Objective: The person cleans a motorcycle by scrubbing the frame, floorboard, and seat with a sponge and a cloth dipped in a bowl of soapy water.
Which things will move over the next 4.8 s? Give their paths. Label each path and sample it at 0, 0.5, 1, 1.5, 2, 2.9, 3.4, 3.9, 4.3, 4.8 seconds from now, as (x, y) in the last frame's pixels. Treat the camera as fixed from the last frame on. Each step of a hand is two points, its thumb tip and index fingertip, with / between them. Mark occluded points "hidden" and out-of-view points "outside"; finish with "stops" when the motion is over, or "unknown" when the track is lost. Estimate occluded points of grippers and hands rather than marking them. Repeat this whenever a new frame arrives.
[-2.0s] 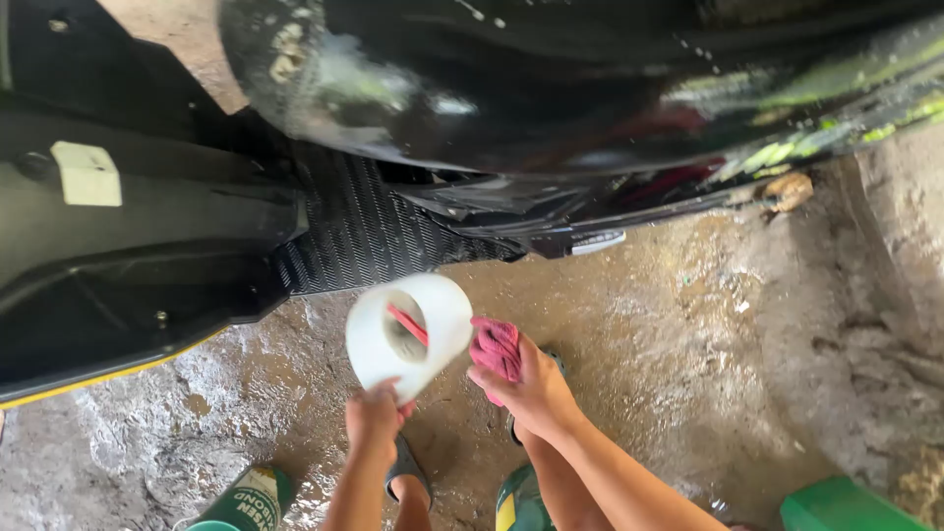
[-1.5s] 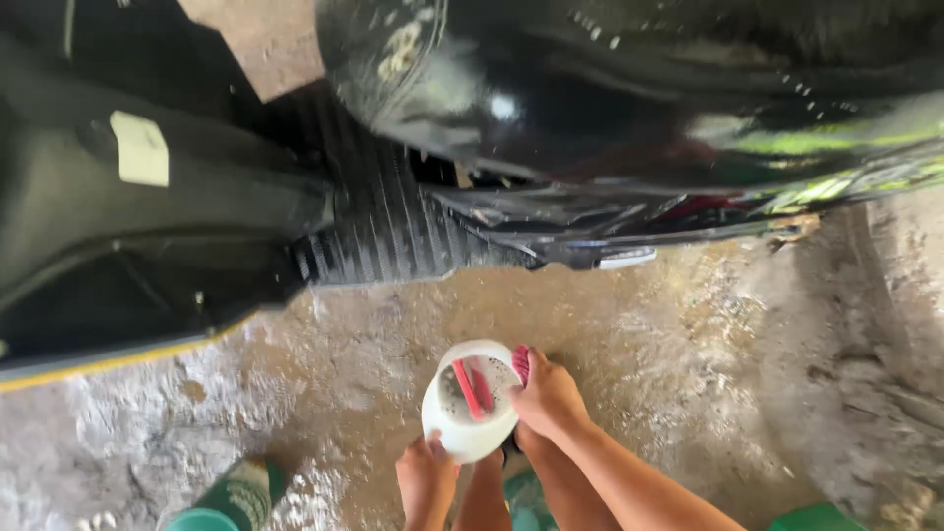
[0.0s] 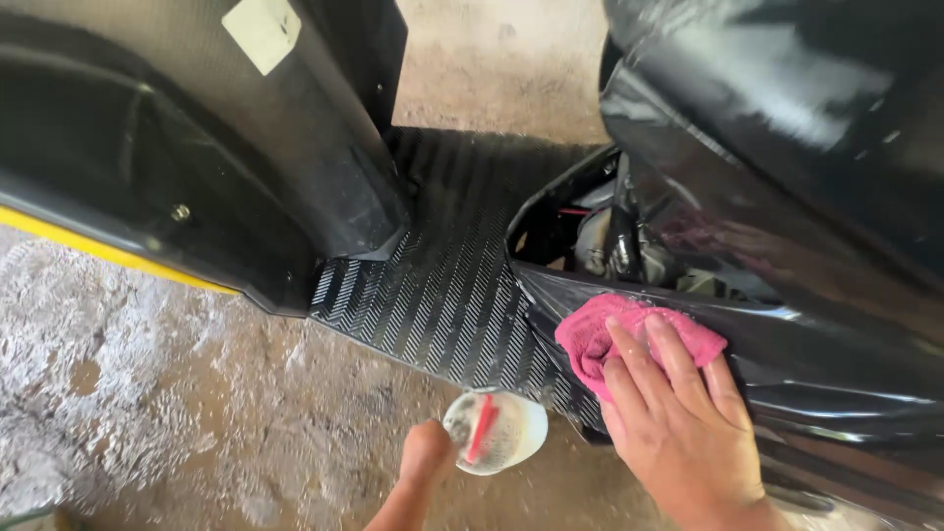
pink cloth: (627, 336) (518, 285) (617, 273) (701, 262) (852, 298) (552, 27) (613, 184) (522, 250) (588, 321) (475, 247)
red scrub brush: (481, 426) (489, 456) outside stops
left hand: (441, 437)/(440, 438) (478, 450)/(469, 446) (572, 340)/(567, 280) (652, 328)/(626, 257) (903, 334)/(782, 235) (562, 50)/(591, 26) (619, 182)/(626, 197) (526, 276)/(518, 276) (573, 355)/(568, 333) (488, 264)/(468, 261)
right hand: (607, 393)/(618, 359) (518, 346)/(523, 318) (597, 376)/(602, 335) (722, 377)/(696, 314) outside outside outside outside outside outside

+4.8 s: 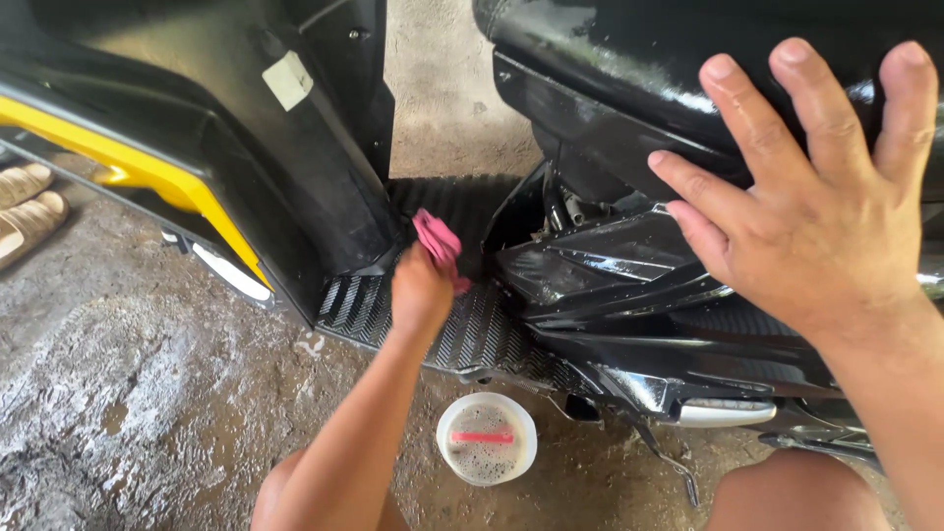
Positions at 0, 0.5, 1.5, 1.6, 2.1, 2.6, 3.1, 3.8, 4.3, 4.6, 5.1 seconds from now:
pink cloth: (440, 245) (446, 260) (446, 260) (446, 260) (434, 261) (358, 271) stops
red scrub brush: (481, 437) (481, 437) (458, 426) (446, 421) (417, 326) (395, 327) (386, 331) (386, 321) (371, 304) (418, 348) (383, 344)
left hand: (450, 257)/(435, 257) (445, 318)/(423, 270) (447, 311)/(418, 263) (445, 311)/(419, 260) (435, 305)/(422, 268) (381, 301)/(341, 274) stops
right hand: (692, 221)/(674, 173) (554, 312)/(555, 298) (493, 422)/(478, 405) (488, 416)/(469, 397) (467, 317)/(468, 305) (427, 320)/(452, 324) (432, 327)/(441, 325) (449, 327)/(449, 325) (395, 279)/(411, 271) (456, 344)/(481, 348) (426, 338)/(445, 332)

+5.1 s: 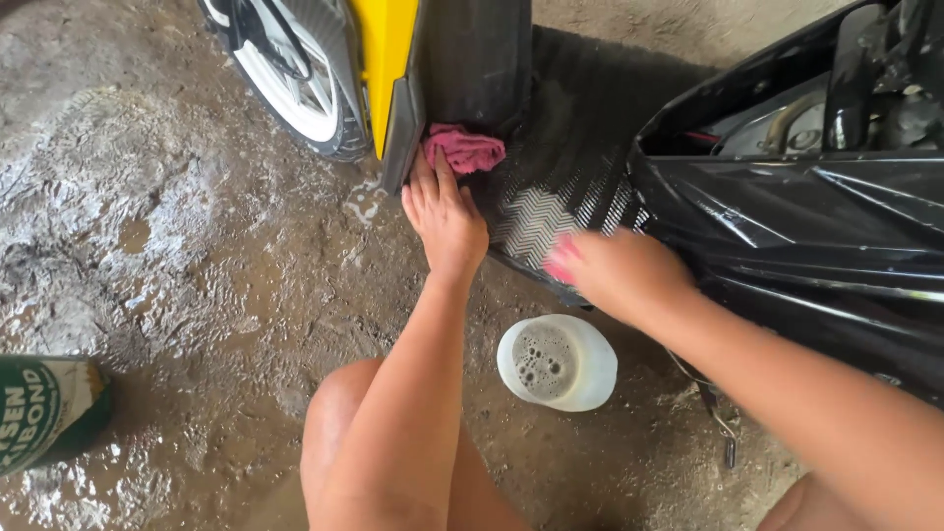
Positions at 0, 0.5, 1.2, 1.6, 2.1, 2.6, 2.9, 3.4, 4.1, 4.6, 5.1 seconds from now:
pink cloth: (463, 149) (463, 149) (463, 149) (460, 149) (501, 164) (605, 146) stops
red scrub brush: (562, 258) (547, 255) (587, 271) (573, 256) (547, 241) (590, 260) (497, 215) (517, 236) (452, 178) (431, 166) (430, 155)
left hand: (468, 191)/(437, 147) (460, 185)/(438, 142) (453, 186)/(428, 144) (479, 177)/(437, 155) (509, 175)/(487, 157) (419, 186)/(396, 193) (434, 193)/(434, 186) (431, 187)/(440, 189) (413, 175)/(435, 192) (415, 177)/(427, 176) (413, 176)/(424, 173)
right hand: (557, 256)/(573, 252) (539, 256)/(554, 255) (576, 275)/(587, 270) (563, 257)/(578, 253) (541, 237)/(553, 244) (589, 262)/(601, 260) (499, 215)/(512, 220) (513, 240)/(521, 221) (452, 174)/(471, 177) (435, 164)/(450, 164) (418, 151)/(448, 151)

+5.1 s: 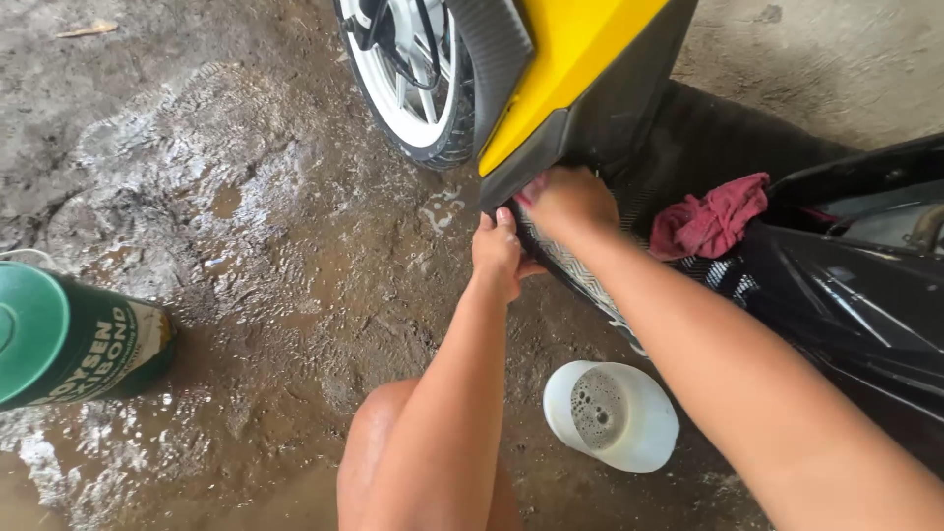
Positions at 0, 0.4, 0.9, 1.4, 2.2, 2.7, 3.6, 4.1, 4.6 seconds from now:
red scrub brush: (529, 192) (535, 212) (531, 221) (586, 217) (544, 203) (539, 202) (668, 325) (672, 328) (632, 255)
left hand: (507, 208)/(516, 207) (513, 211)/(533, 216) (504, 223)/(539, 234) (542, 219)/(526, 236) (548, 225)/(545, 243) (547, 231)/(541, 242) (552, 230)/(528, 240) (547, 217)/(520, 233) (544, 218)/(513, 232)
right hand: (521, 186)/(547, 192) (530, 210)/(544, 211) (530, 220)/(548, 227) (587, 215)/(602, 220) (541, 212)/(559, 210) (544, 206)/(555, 207) (660, 325)/(668, 320) (660, 329)/(668, 325) (628, 261)/(640, 261)

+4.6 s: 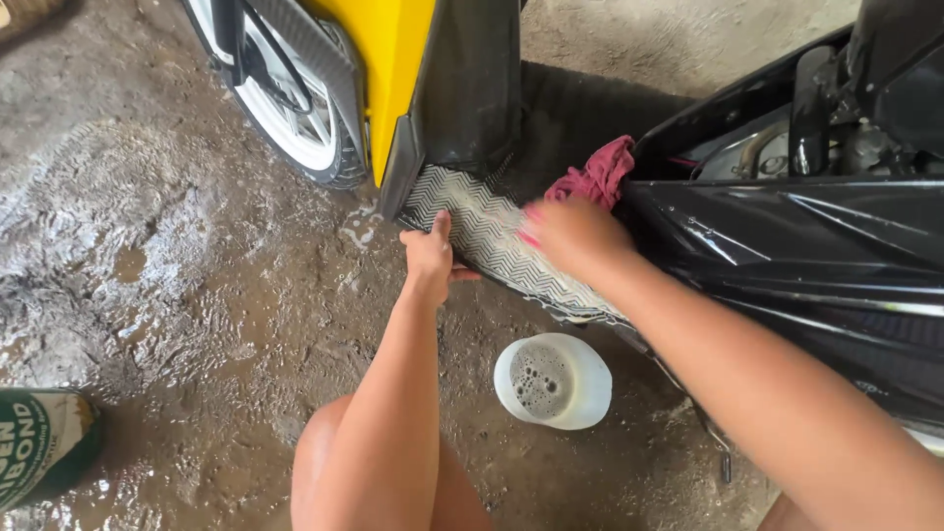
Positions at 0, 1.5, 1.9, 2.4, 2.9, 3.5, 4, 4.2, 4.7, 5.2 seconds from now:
red scrub brush: (531, 226) (546, 202) (616, 273) (622, 258) (622, 270) (662, 324) (676, 320) (693, 329) (655, 305) (638, 306)
left hand: (446, 211)/(425, 231) (443, 211)/(414, 232) (439, 213)/(411, 234) (442, 214)/(423, 235) (444, 212)/(422, 235) (442, 212)/(428, 232) (438, 210)/(422, 228) (435, 210)/(403, 231) (431, 206)/(393, 233) (426, 208)/(391, 236)
right hand: (528, 233)/(541, 229) (549, 210)/(561, 210) (627, 282)/(633, 279) (632, 263)/(631, 262) (637, 281)/(637, 271) (669, 339)/(676, 332) (686, 339)/(689, 331) (705, 352)/(709, 345) (678, 327)/(676, 314) (645, 317)/(648, 311)

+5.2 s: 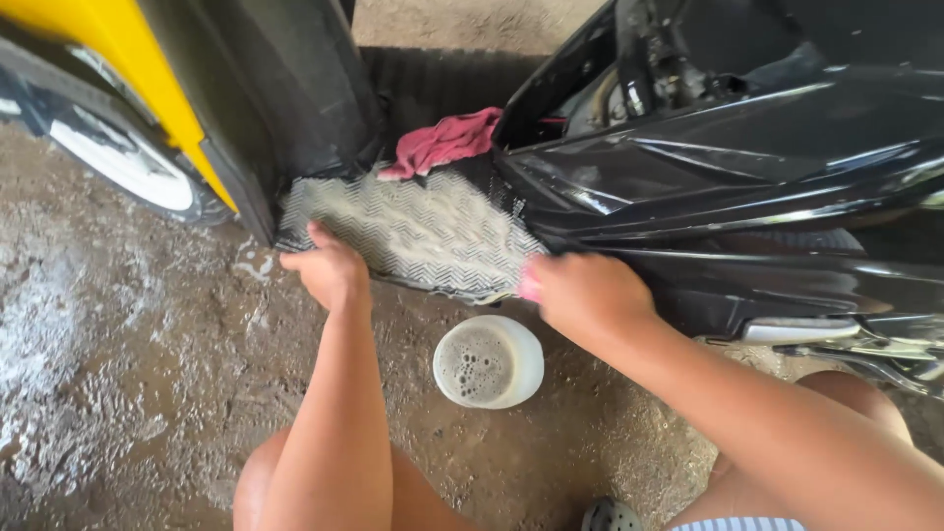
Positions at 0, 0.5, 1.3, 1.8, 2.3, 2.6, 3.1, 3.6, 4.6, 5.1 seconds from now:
red scrub brush: (531, 280) (484, 281) (329, 234) (333, 239) (338, 226) (311, 201) (418, 195) (462, 218) (465, 209) hidden
left hand: (310, 221)/(284, 257) (311, 223)/(282, 258) (302, 233)/(331, 237) (299, 230)/(352, 221) (296, 229)/(344, 220) (305, 231)/(312, 238) (306, 229)/(290, 246) (300, 229)/(287, 245) (426, 232)/(390, 198) (428, 232)/(410, 190)
right hand: (538, 291)/(542, 284) (479, 286)/(488, 280) (338, 246)/(348, 240) (338, 246)/(344, 240) (339, 236)/(355, 231) (319, 205)/(336, 198) (419, 205)/(433, 204) (459, 219)/(477, 224) (467, 220)/(474, 219) (437, 192)/(445, 189)

